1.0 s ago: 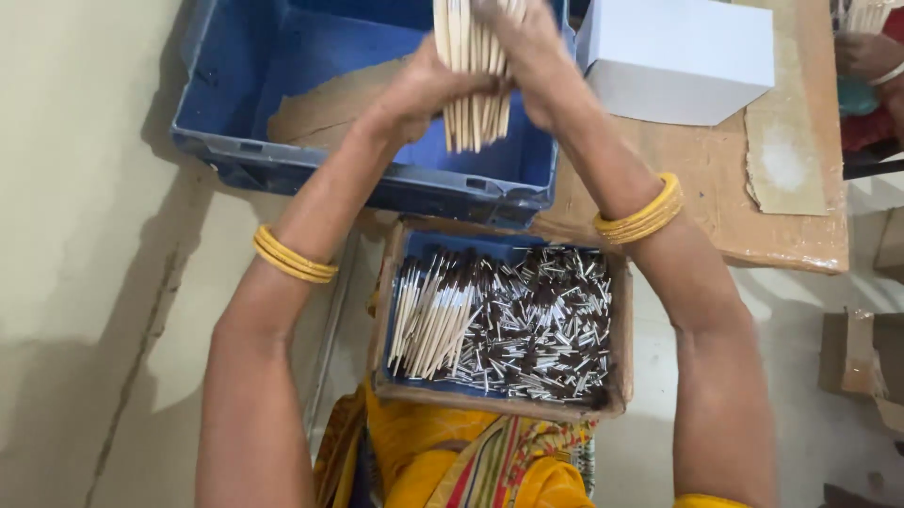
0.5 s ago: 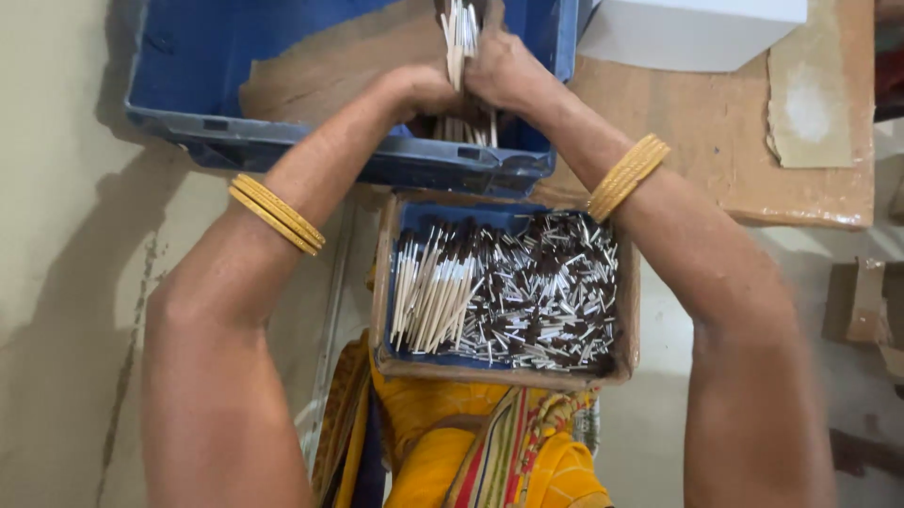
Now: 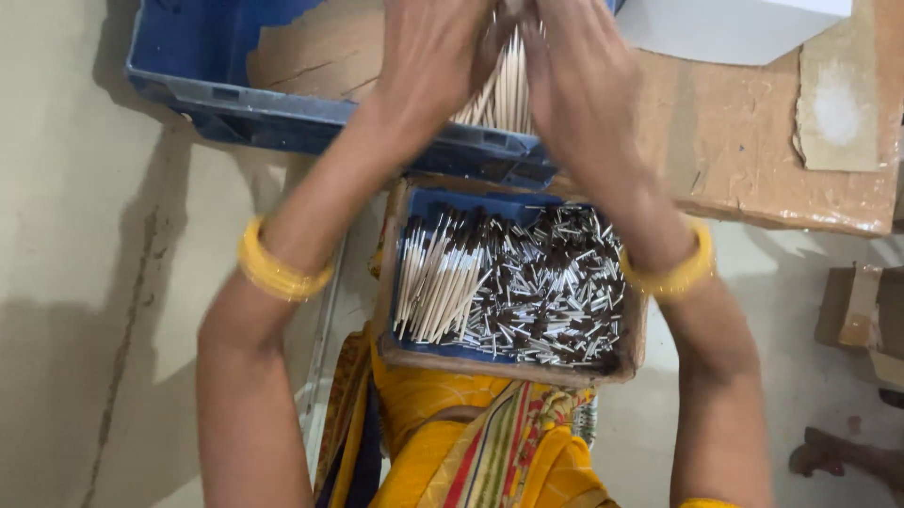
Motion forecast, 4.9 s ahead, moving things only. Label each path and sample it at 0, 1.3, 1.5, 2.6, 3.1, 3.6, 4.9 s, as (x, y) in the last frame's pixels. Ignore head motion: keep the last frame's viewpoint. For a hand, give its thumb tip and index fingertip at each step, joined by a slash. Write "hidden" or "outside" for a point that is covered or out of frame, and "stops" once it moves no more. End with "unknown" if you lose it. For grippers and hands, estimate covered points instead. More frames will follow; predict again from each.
bundle of wooden-handled paintbrushes: (441, 279) (423, 285) (419, 291) (450, 314) (464, 295) (460, 307) (466, 301)
right hand: (536, 55)/(534, 27) (487, 299)/(477, 278) (484, 288)/(475, 270) (467, 326)/(470, 312) (481, 288)/(475, 285) (488, 305)/(486, 308) (472, 306)/(505, 291)

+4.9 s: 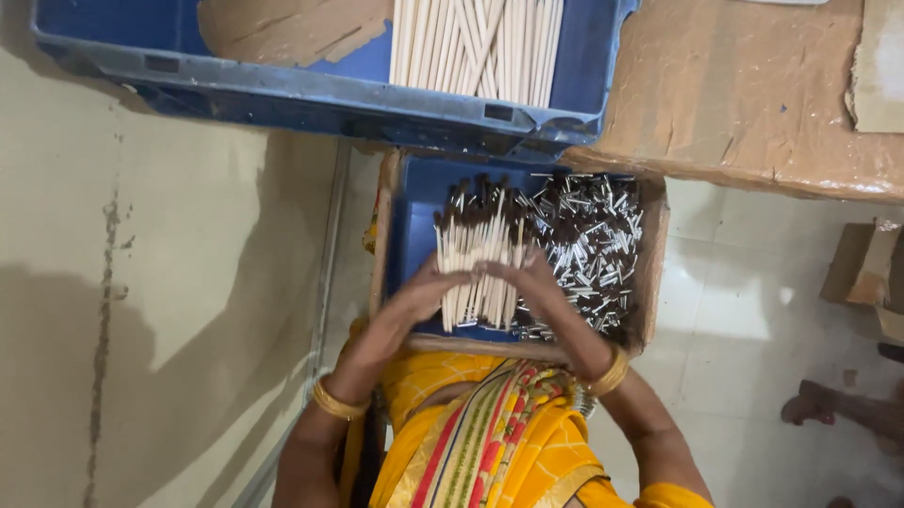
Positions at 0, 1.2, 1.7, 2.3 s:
bundle of wooden-handled paintbrushes: (477, 260) (471, 279) (477, 287) (471, 252)
left hand: (475, 278)/(455, 253) (458, 300)/(470, 273) (495, 314)/(490, 277) (497, 273)/(489, 244)
right hand: (484, 266)/(519, 249) (478, 289)/(491, 261) (474, 321)/(470, 284) (474, 310)/(469, 290)

